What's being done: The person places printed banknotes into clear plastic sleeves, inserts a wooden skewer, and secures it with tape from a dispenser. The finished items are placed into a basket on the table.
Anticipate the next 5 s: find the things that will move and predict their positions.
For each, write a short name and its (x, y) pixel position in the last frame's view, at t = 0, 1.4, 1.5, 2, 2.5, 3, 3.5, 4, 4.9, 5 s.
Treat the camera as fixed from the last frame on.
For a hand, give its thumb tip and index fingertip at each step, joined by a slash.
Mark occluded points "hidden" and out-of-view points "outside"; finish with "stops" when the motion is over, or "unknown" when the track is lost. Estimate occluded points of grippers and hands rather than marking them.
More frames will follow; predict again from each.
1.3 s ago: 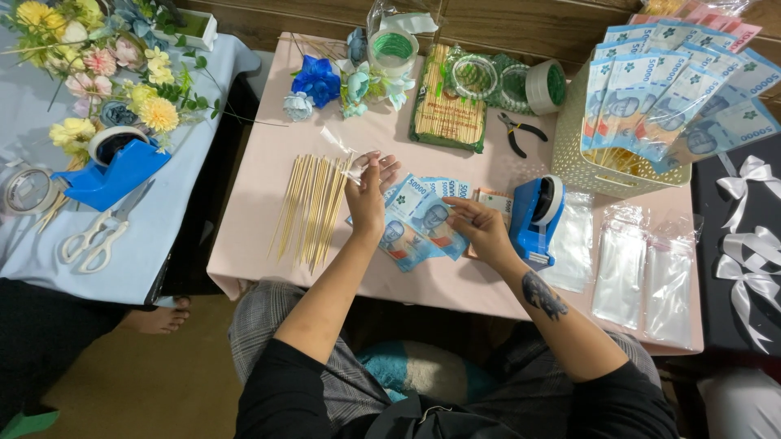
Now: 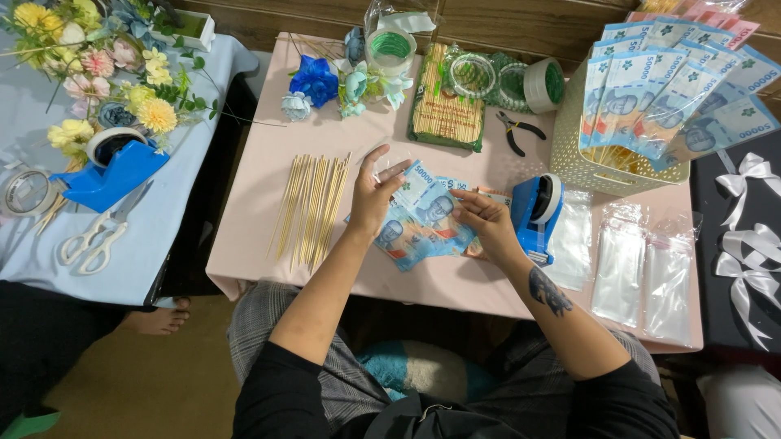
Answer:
blue banknote: (434, 202) (429, 193) (427, 193) (426, 194) (422, 196) (418, 198) (416, 195) (418, 197) (411, 190) (411, 188)
left hand: (403, 177)/(388, 145) (391, 177)/(379, 146) (395, 176)/(385, 145) (399, 176)/(394, 151) (398, 169)/(392, 154) (402, 165)/(396, 160) (404, 168)/(401, 158) (403, 174)/(395, 146) (418, 156)/(412, 161) (390, 159)/(379, 139)
right hand: (453, 215)/(450, 194) (455, 214)/(453, 208) (455, 213)/(453, 207) (453, 212)/(453, 203) (455, 216)/(455, 214) (454, 219)/(453, 218) stops

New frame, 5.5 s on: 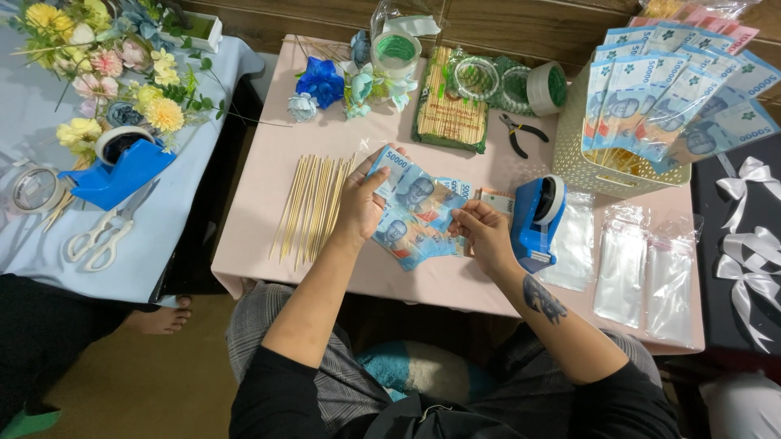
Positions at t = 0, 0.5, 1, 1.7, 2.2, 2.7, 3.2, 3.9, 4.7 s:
clear plastic sleeve: (390, 171) (388, 173) (383, 174) (390, 180) (396, 177) (396, 181) (399, 182) (400, 182) (422, 186)
left hand: (389, 168)/(389, 144) (402, 173)/(395, 171) (409, 169)/(399, 166) (409, 175)/(403, 178) (397, 182)/(395, 183) (391, 179)/(389, 178) (400, 180)/(397, 179) (400, 172)/(399, 178) (402, 174)/(397, 192)
right hand: (455, 212)/(454, 212) (457, 212)/(455, 214) (454, 215)/(455, 217) (453, 215)/(452, 215) (455, 212)/(456, 213) (462, 207)/(459, 209) (470, 202)/(466, 206) (452, 215)/(455, 208) (454, 210)/(458, 222)

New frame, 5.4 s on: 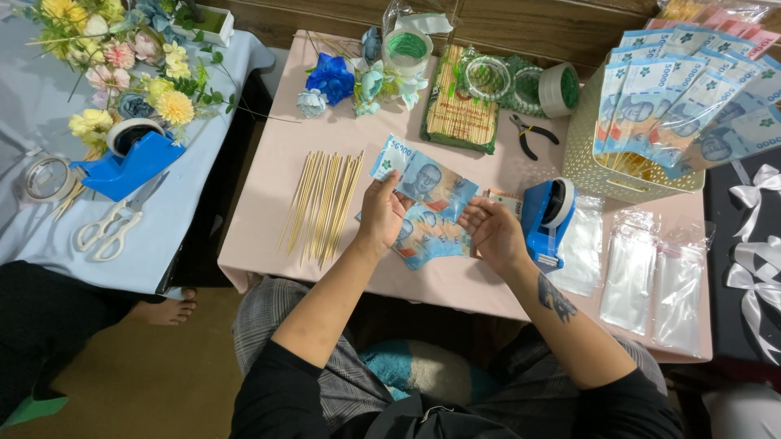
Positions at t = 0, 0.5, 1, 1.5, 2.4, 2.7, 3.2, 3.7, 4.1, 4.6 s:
blue banknote: (425, 179) (427, 178) (436, 186) (433, 207) (420, 224) (420, 225) (421, 221) (424, 223) (426, 206) (419, 200)
clear plastic sleeve: (425, 179) (427, 178) (436, 186) (433, 207) (420, 224) (420, 225) (421, 221) (424, 223) (426, 206) (419, 200)
wooden skewer: hidden hidden hidden hidden hidden hidden hidden hidden (364, 186) (442, 215)
left hand: (397, 173)/(401, 173) (398, 172)/(403, 174) (407, 181)/(411, 187) (388, 175)/(394, 170) (420, 235)/(407, 205) (422, 237)/(407, 206) (342, 198)/(340, 196) (339, 187)/(340, 189) (364, 181)/(362, 182) (443, 202)/(441, 203)
right hand: (490, 201)/(471, 202) (477, 206)/(479, 193) (478, 199)/(477, 204) (470, 206)/(470, 217) (415, 258)/(436, 215) (414, 260)/(435, 215) (438, 233)/(442, 206) (457, 231)/(458, 203) (432, 242)/(429, 236) (438, 228)/(438, 233)

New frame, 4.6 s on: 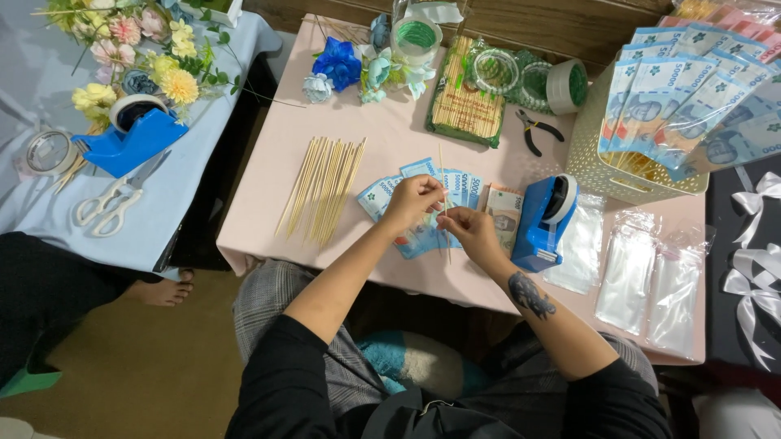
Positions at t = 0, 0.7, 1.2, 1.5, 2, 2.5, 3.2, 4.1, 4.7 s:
blue banknote: (422, 189) (433, 196) (430, 171) (431, 172) (443, 178) (443, 178) (480, 197) (481, 188) (479, 189)
clear plastic sleeve: (422, 189) (433, 196) (430, 171) (431, 172) (443, 178) (443, 178) (480, 197) (481, 188) (479, 189)
wooden skewer: (444, 205) (454, 206) (447, 202) (446, 208) (451, 215) (442, 212) (461, 230) (466, 217) (464, 218)
left hand: (446, 192)/(444, 193) (415, 185)/(411, 170) (422, 156)/(413, 148) (427, 162)/(415, 146) (444, 168)/(429, 146) (448, 194)/(440, 201) (472, 227)/(465, 224) (465, 226)/(464, 222) (466, 231)/(463, 232)
right hand: (439, 218)/(439, 223) (458, 217)/(454, 218) (447, 217)/(449, 221) (454, 209)/(466, 201) (446, 216)/(457, 225) (453, 206)/(451, 206) (474, 185)/(477, 181) (479, 175)/(485, 171) (550, 187)/(551, 183)

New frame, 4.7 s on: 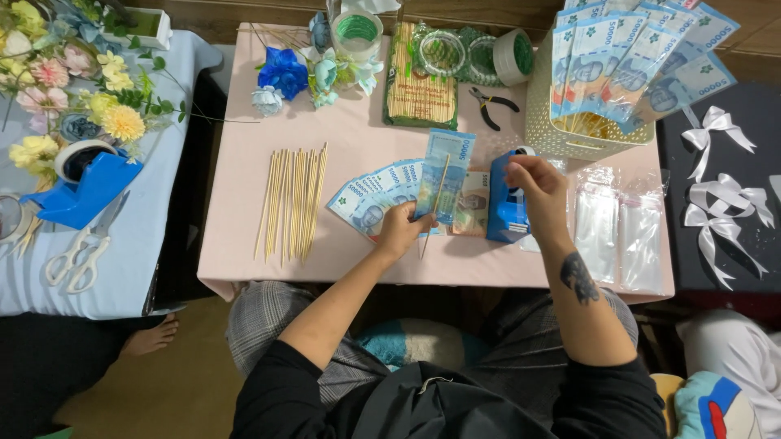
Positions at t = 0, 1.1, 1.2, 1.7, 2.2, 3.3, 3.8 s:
blue banknote: (443, 176) (445, 177) (445, 177) (443, 176) (432, 161) (423, 158) (430, 160)
clear plastic sleeve: (443, 176) (445, 177) (445, 177) (443, 176) (432, 161) (423, 158) (430, 160)
wooden skewer: (434, 206) (436, 207) (436, 207) (435, 206) (426, 193) stops
piece of clear tape: hidden (518, 225) (517, 227) (520, 234) (516, 236) (486, 189) (447, 156)
left hand: (438, 218)/(436, 219) (436, 218)/(433, 218) (436, 218)/(433, 218) (435, 218)/(432, 218) (425, 206)/(424, 205) (418, 201)/(416, 202) (421, 200)/(418, 210)
right hand: (508, 164)/(508, 160) (526, 220)/(523, 225) (524, 225)/(523, 228) (519, 235)/(521, 240) (515, 239)/(521, 243) (483, 193)/(480, 196) (444, 166)/(447, 165)

